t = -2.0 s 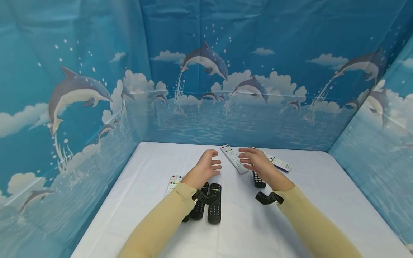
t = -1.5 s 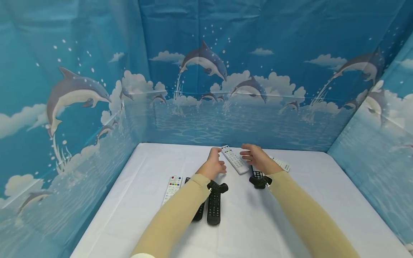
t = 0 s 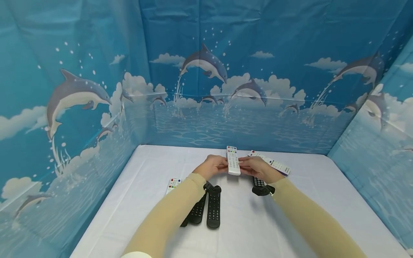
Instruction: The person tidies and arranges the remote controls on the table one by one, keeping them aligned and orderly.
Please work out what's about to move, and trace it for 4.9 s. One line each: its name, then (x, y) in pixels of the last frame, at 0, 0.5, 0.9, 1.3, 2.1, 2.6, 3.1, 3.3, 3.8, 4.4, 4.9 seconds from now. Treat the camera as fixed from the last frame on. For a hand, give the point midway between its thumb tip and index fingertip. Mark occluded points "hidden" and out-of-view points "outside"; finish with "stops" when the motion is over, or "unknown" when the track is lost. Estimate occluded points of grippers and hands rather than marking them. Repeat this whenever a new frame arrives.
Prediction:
white remote control: (233, 161) (233, 159) (233, 160) (233, 169) (229, 198) (229, 202) (230, 203) (230, 204) (229, 208) (229, 208) (229, 216)
left hand: (235, 161) (234, 161) (234, 162) (234, 171) (231, 199) (231, 204) (232, 205) (230, 204) (227, 201) (229, 203) (234, 188)
right hand: (246, 161) (246, 161) (247, 161) (246, 169) (243, 196) (243, 201) (244, 203) (243, 204) (246, 208) (244, 209) (249, 197)

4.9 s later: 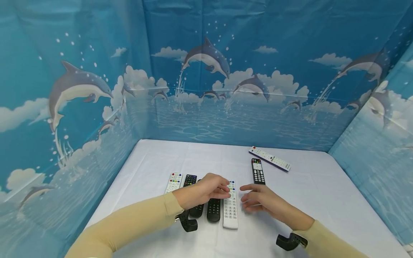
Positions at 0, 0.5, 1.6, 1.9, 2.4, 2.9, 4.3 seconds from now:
black remote with white buttons: (258, 172) (258, 172) (258, 174) (258, 172) (258, 168) (257, 166) (244, 193)
left hand: (235, 183) (247, 160) (256, 167) (258, 169) (260, 166) (259, 164) (247, 191)
right hand: (250, 193) (266, 165) (271, 168) (268, 170) (269, 163) (269, 161) (258, 188)

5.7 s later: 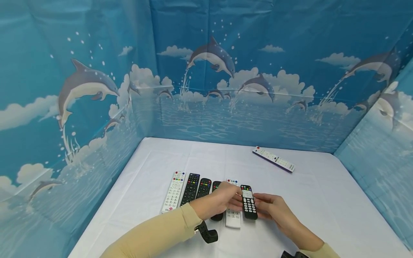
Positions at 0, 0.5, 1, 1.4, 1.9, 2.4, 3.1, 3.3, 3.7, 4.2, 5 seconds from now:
left hand: (249, 193) (248, 193) (249, 193) (250, 189) (263, 162) (267, 149) (267, 153) (268, 155) (267, 154) (273, 155) (273, 160)
right hand: (261, 200) (260, 202) (260, 202) (263, 197) (278, 167) (286, 149) (290, 155) (287, 158) (284, 160) stops

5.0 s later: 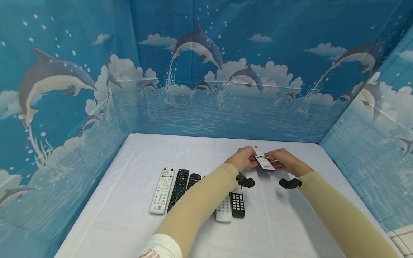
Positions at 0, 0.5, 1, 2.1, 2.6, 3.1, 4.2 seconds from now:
white remote with purple edges: (262, 158) (258, 155) (258, 154) (257, 168) (255, 183) (254, 191) (252, 197)
left hand: (262, 154) (260, 155) (260, 153) (259, 166) (255, 181) (253, 188) (253, 193)
right hand: (272, 155) (268, 154) (268, 152) (269, 166) (267, 182) (266, 189) (266, 195)

